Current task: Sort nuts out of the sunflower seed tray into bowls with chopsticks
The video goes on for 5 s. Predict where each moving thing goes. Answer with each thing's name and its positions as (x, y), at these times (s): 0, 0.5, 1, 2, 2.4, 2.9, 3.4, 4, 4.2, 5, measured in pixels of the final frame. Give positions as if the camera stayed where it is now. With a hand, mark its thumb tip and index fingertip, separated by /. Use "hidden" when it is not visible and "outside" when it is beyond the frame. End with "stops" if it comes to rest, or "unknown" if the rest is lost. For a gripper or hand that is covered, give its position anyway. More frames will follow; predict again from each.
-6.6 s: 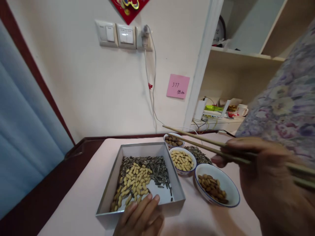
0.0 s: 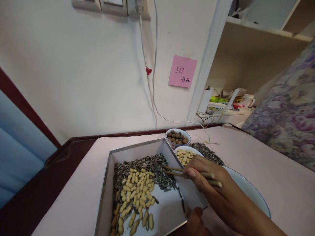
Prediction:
pair of wooden chopsticks: (190, 174) (187, 175) (212, 171) (200, 176) (185, 174) (187, 176) (184, 179) (280, 151) (276, 144) (193, 175)
right hand: (186, 166)/(192, 186) (184, 169)/(189, 187) (219, 165)/(211, 180) (202, 162)/(200, 183) (185, 160)/(192, 181) (187, 162)/(197, 184) (183, 166)/(189, 187) (308, 133)/(273, 144) (285, 130)/(261, 141) (191, 163)/(198, 184)

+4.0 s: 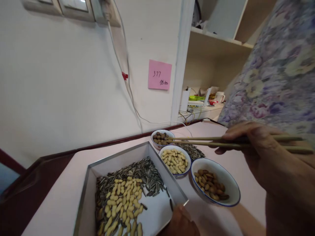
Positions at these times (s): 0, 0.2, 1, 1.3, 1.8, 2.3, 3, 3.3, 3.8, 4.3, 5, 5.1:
pair of wooden chopsticks: (231, 142) (230, 136) (171, 176) (167, 177) (171, 175) (228, 137) (170, 182) (166, 184) (168, 182) (204, 158) (180, 172) (173, 178)
square metal tray of sunflower seeds and peanuts: (131, 199) (132, 200) (137, 200) (137, 201) (136, 201) (132, 199) (136, 201) stops
right hand: (245, 125)/(227, 137) (233, 124)/(221, 135) (168, 165)/(177, 183) (164, 168)/(171, 186) (170, 163)/(178, 182) (230, 128)/(218, 136) (168, 167)/(175, 187) (163, 170)/(174, 189) (165, 169)/(176, 189) (210, 147)/(200, 157) (182, 159)/(180, 175) (172, 163)/(177, 181)

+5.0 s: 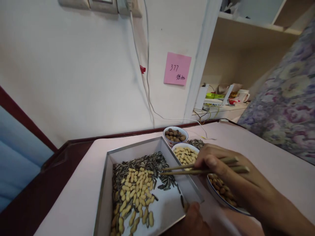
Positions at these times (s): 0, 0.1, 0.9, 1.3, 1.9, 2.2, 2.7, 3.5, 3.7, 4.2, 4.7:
pair of wooden chopsticks: (199, 168) (191, 173) (183, 177) (220, 154) (232, 155) (198, 169) (194, 170) (251, 144) (248, 157) (199, 177) (202, 173)
left hand: (205, 225)/(200, 219) (206, 228)/(204, 218) (203, 227)/(202, 217) (202, 224)/(195, 219) (204, 219)/(198, 216) (208, 226)/(200, 220) (205, 228)/(198, 222) (206, 213)/(199, 220) (208, 219)/(201, 219) (202, 224)/(198, 221) (203, 224)/(198, 219)
right hand: (204, 156)/(199, 172) (192, 158)/(194, 177) (183, 159)/(189, 180) (236, 141)/(219, 152) (242, 143)/(224, 153) (193, 156)/(203, 177) (187, 157)/(198, 178) (254, 137)/(240, 143) (251, 146)/(232, 155) (190, 166)/(201, 189) (199, 161)/(206, 183)

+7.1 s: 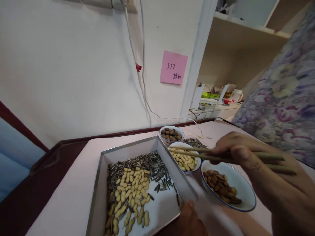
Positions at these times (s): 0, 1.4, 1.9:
pair of wooden chopsticks: (226, 156) (187, 172) (193, 171)
right hand: (229, 148)/(214, 158) (180, 159)/(193, 179) (192, 155)/(196, 177)

